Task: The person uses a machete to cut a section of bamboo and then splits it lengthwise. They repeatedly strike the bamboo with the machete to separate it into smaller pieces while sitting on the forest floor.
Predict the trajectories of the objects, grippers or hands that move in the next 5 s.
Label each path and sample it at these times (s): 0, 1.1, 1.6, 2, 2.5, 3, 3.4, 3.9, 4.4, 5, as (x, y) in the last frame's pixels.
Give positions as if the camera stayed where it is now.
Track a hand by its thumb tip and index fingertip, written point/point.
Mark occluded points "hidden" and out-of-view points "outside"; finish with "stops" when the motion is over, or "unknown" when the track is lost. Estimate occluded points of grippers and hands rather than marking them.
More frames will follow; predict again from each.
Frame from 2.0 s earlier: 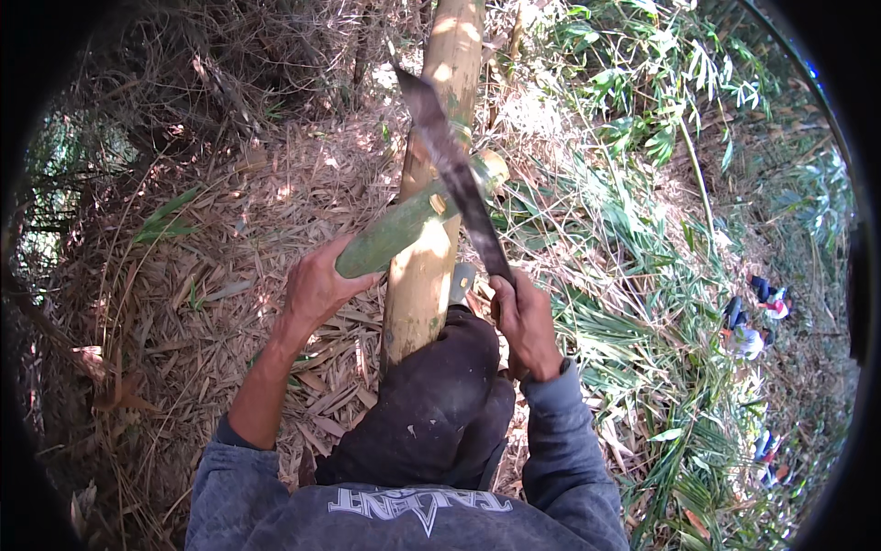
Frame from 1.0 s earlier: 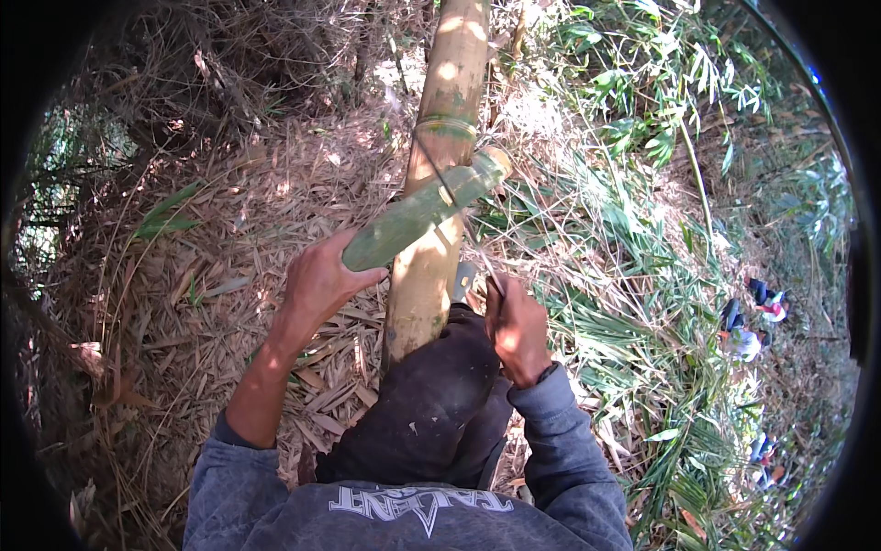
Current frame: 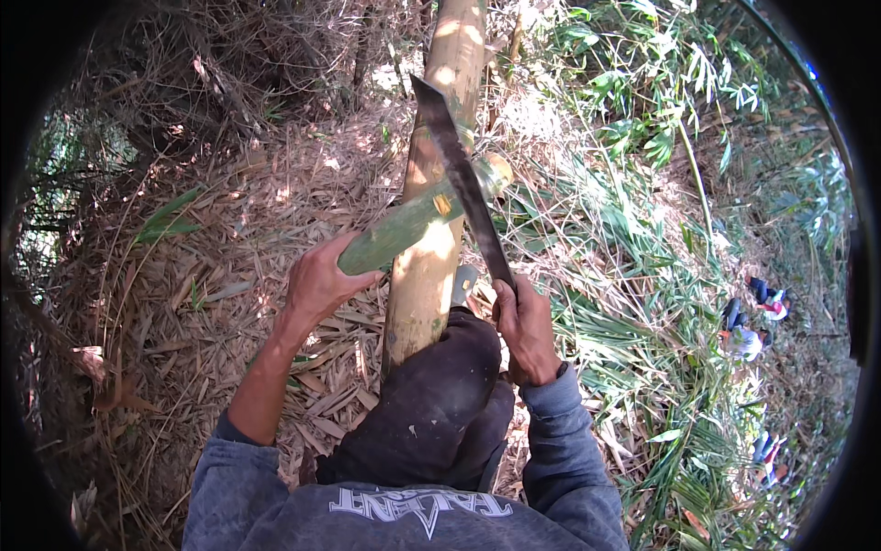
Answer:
machete with wooden handle: (478, 216) (474, 223) (462, 223) (460, 227) (534, 196) (478, 215) (476, 216) (471, 226) (465, 195) (461, 227)
right hand: (496, 284)/(499, 289) (491, 277)/(494, 277) (489, 285)/(496, 279) (489, 291)/(496, 287) (530, 268)/(531, 268) (495, 278)/(502, 283) (493, 279)/(489, 287) (489, 279)/(487, 293) (490, 281)/(497, 274) (485, 285)/(494, 285)

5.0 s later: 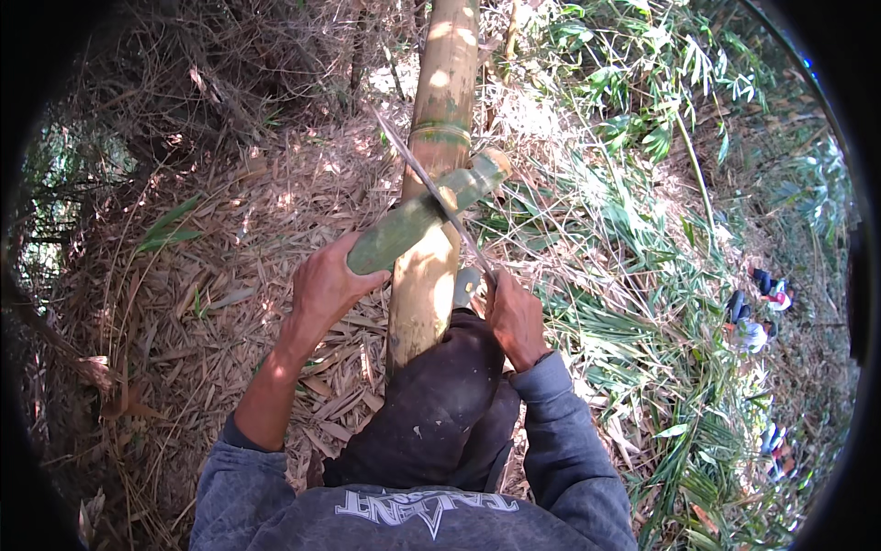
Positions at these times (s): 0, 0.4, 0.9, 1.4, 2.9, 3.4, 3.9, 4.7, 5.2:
machete with wooden handle: (460, 229) (505, 208) (530, 300) (535, 325) (535, 373) (544, 328) (534, 332) (513, 383) (541, 341)
short green bamboo section: (416, 220) (416, 217) (414, 224) (418, 228) (433, 225) (410, 219) (414, 227) (425, 227) (425, 218)
left hand: (383, 280)/(363, 237) (392, 279)/(371, 245) (404, 279)/(380, 251) (403, 277)/(383, 245) (394, 264)/(378, 226) (390, 267)/(384, 226) (393, 272)/(384, 235) (397, 269)/(377, 233) (381, 264)/(374, 230)
right hand: (486, 285)/(494, 285) (510, 269)/(511, 267) (553, 379)/(552, 352) (579, 405)/(578, 355) (558, 423)/(553, 374) (560, 423)/(581, 377) (572, 410)/(571, 363) (548, 440)/(525, 402) (581, 414)/(567, 363)

